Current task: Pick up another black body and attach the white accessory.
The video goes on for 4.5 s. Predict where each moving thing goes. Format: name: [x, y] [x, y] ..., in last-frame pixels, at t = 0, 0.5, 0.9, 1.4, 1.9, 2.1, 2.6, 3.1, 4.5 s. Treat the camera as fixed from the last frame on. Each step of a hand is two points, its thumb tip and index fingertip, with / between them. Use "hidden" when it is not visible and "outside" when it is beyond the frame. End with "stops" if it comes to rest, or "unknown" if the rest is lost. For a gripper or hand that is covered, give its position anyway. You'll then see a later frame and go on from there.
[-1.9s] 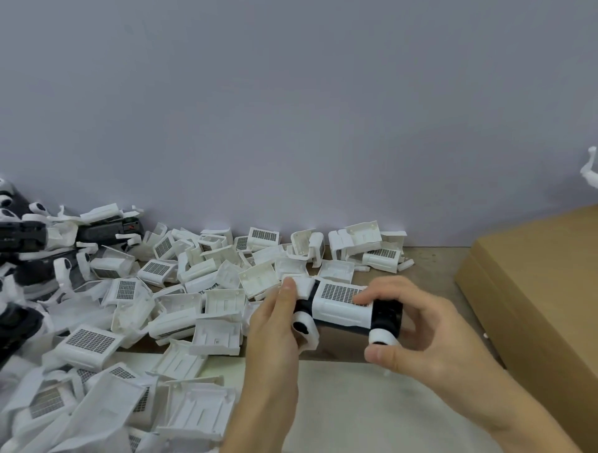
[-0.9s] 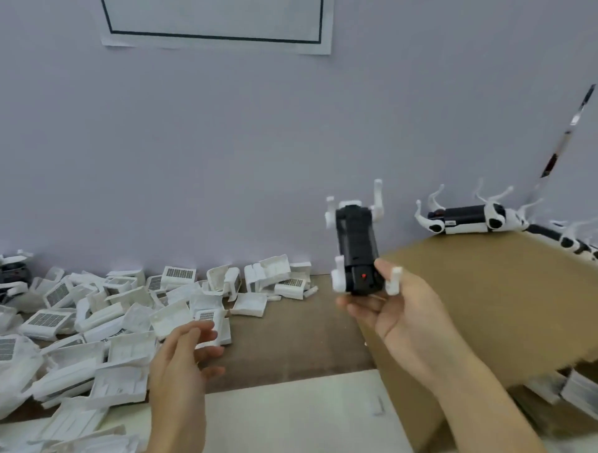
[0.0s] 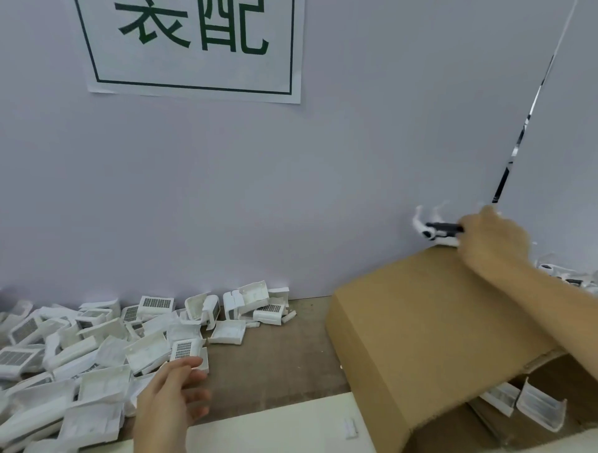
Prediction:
black robot dog body with white legs: outside outside outside outside outside [103, 298] [238, 344] [196, 369] [251, 369]
left hand: [190, 366]/[205, 362] [200, 375]/[216, 372] [175, 290]/[175, 288] [16, 314]/[3, 309] [22, 252]/[21, 261] [128, 246]/[126, 250] [251, 400]/[255, 380] [191, 343]/[207, 347] [259, 391]/[261, 353]
right hand: [469, 238]/[464, 231] [324, 297]/[312, 280] [279, 370]/[265, 359] [255, 378]/[241, 373] [257, 370]/[242, 358] [243, 363]/[227, 385] [246, 349]/[234, 370] [191, 411]/[191, 353] [231, 345]/[243, 342]

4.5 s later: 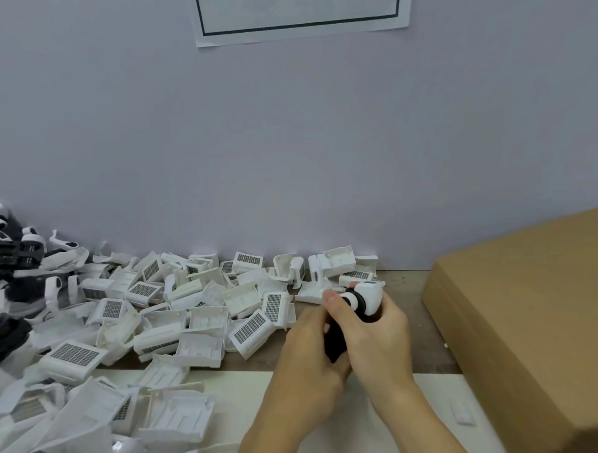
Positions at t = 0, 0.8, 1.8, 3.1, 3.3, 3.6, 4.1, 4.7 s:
black robot dog body with white legs: [348, 319] [263, 313] [274, 308] stops
left hand: [353, 348]/[355, 310] [253, 295]/[287, 295] [278, 302]/[297, 303] [278, 305]/[291, 308] [278, 306]/[295, 308] [278, 305]/[294, 309] [278, 306]/[295, 307] [283, 293]/[286, 295]
right hand: [324, 294]/[337, 294] [306, 306]/[281, 321] [292, 340]/[279, 316] [296, 350]/[275, 317] [286, 332]/[275, 317] [292, 352]/[273, 322] [295, 349]/[274, 319] [336, 302]/[327, 279]

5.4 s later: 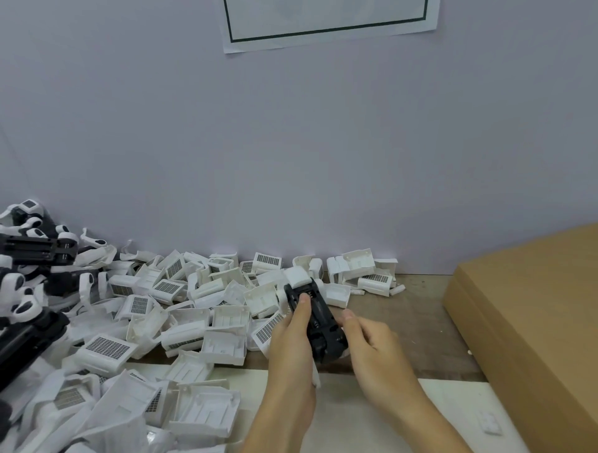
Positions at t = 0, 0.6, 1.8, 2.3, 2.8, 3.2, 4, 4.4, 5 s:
black robot dog body with white legs: [316, 319] [305, 316] [346, 320] [349, 323] [353, 327] [356, 322] [324, 300] [365, 301] [355, 310]
white cover with grid panel: [336, 295] [333, 293] [355, 324] [352, 321] [355, 324] [356, 317] [327, 294] [373, 286] [353, 303]
left hand: [308, 293]/[328, 305] [293, 291]/[317, 299] [332, 292]/[363, 298] [340, 295]/[359, 291] [335, 290]/[360, 324] [352, 298]/[372, 313] [327, 289]/[343, 289] [287, 287]/[305, 291] [296, 279]/[315, 293]
right hand: [342, 309]/[315, 341] [336, 305]/[339, 296] [337, 310]/[349, 300] [337, 304]/[351, 297] [352, 300]/[335, 321] [358, 293]/[338, 311] [343, 304]/[348, 292] [389, 299]/[374, 316] [381, 332]/[365, 282]

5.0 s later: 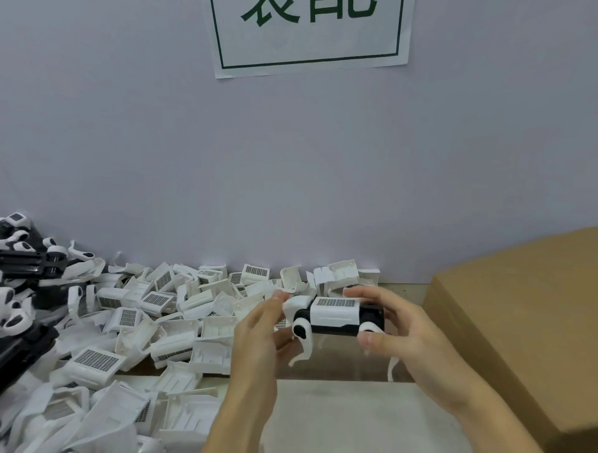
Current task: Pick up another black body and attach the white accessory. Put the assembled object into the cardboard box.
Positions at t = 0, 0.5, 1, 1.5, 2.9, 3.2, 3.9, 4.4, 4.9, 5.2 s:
black robot dog body with white legs: [336, 318] [323, 322] outside hidden hidden hidden hidden hidden hidden hidden
black robot dog body with white legs: [31, 264] [31, 264] [31, 264] [31, 264] [227, 245] [331, 311] [291, 322] [295, 309] [349, 322] [294, 314]
left hand: [282, 289]/[299, 302] [283, 292]/[300, 306] [282, 313]/[299, 310] [279, 314]/[296, 306] [228, 262]/[233, 245] [325, 313]/[316, 269] [282, 298]/[296, 305] [308, 310]/[294, 297] [352, 338]/[357, 303] [283, 305]/[292, 300]
right hand: [360, 337]/[345, 291] [341, 337]/[330, 290] outside/[583, 203] [325, 337]/[307, 336] [318, 312]/[314, 297] [332, 303]/[331, 292] [277, 353]/[278, 320] [288, 350]/[280, 323] [340, 296]/[341, 301] [342, 299]/[340, 285]

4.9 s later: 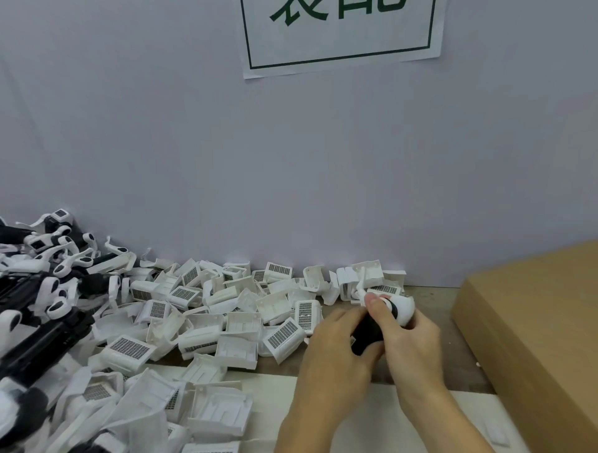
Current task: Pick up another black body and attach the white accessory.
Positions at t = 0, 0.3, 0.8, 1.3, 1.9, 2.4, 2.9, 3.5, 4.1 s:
black robot dog body with white legs: [376, 324] [318, 313] [299, 310] [314, 313] [318, 309] [315, 313] [312, 316] [308, 315] [341, 309]
left hand: [379, 340]/[384, 304] [307, 304]/[317, 299] [279, 294]/[317, 306] [311, 304]/[322, 299] [317, 300]/[321, 290] [316, 306]/[323, 302] [310, 308]/[317, 306] [308, 295]/[289, 297] [322, 292]/[354, 310]
right hand: [366, 297]/[367, 301] [368, 300]/[365, 286] [321, 345]/[306, 339] [322, 337]/[309, 334] [320, 331]/[314, 333] [321, 341]/[315, 340] [321, 345]/[313, 344] [348, 313]/[336, 300] [355, 306]/[332, 315]

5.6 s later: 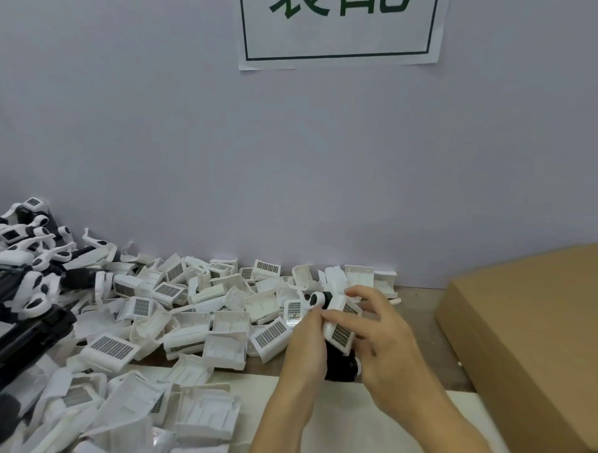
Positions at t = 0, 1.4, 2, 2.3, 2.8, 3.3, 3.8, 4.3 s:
black robot dog body with white legs: [336, 342] [351, 331] [356, 333] [353, 332] [356, 326] [358, 327] [346, 311] [362, 336]
white cover with grid panel: [342, 324] [351, 331] [357, 332] [355, 333] [358, 325] [358, 321] [344, 304] [367, 317]
left hand: [317, 303]/[351, 307] [349, 316]/[361, 310] [341, 301]/[365, 320] [340, 304]/[362, 309] [346, 301]/[366, 312] [359, 316]/[369, 321] [325, 291]/[349, 306] [313, 287]/[316, 276]
right hand: [356, 335]/[322, 312] [356, 313]/[344, 307] [357, 304]/[339, 319] [355, 309]/[337, 320] [360, 300]/[340, 316] [361, 309]/[340, 319] [334, 316]/[339, 304] [375, 319]/[359, 338]

